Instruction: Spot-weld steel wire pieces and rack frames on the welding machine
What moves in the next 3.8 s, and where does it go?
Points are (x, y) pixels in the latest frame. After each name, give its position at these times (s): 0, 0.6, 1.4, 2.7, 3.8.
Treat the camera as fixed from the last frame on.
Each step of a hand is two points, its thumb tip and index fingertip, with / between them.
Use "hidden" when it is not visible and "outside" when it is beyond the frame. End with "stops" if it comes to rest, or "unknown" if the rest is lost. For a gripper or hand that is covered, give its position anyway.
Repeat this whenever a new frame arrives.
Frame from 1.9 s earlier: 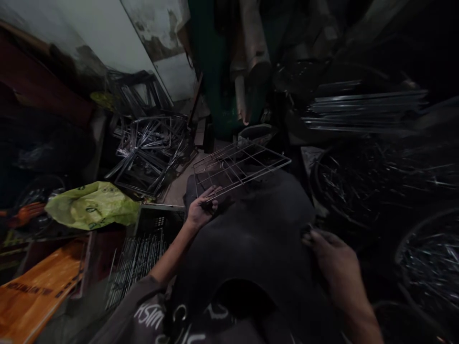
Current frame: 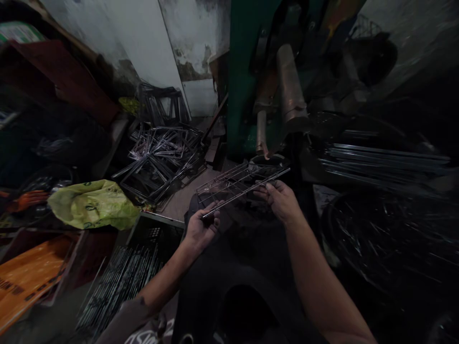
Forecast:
steel wire rack frame: (242, 183) (241, 178) (246, 173) stops
left hand: (209, 212)/(215, 201) (211, 206)/(215, 195) (215, 200)/(218, 192) (217, 196)/(218, 191) (220, 199)/(220, 193)
right hand: (266, 184)/(266, 184) (264, 176)/(264, 177) (268, 168)/(268, 170) stops

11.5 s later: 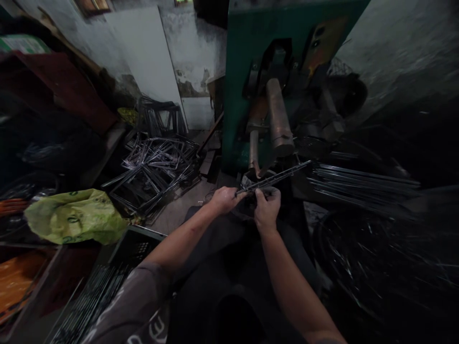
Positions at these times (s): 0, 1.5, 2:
steel wire rack frame: (271, 180) (274, 171) (274, 176)
left hand: (246, 194)/(236, 199) (254, 184)/(247, 190) (255, 183)/(249, 190)
right hand: (259, 190)/(264, 191) (257, 205)/(256, 204) (252, 199)/(254, 193)

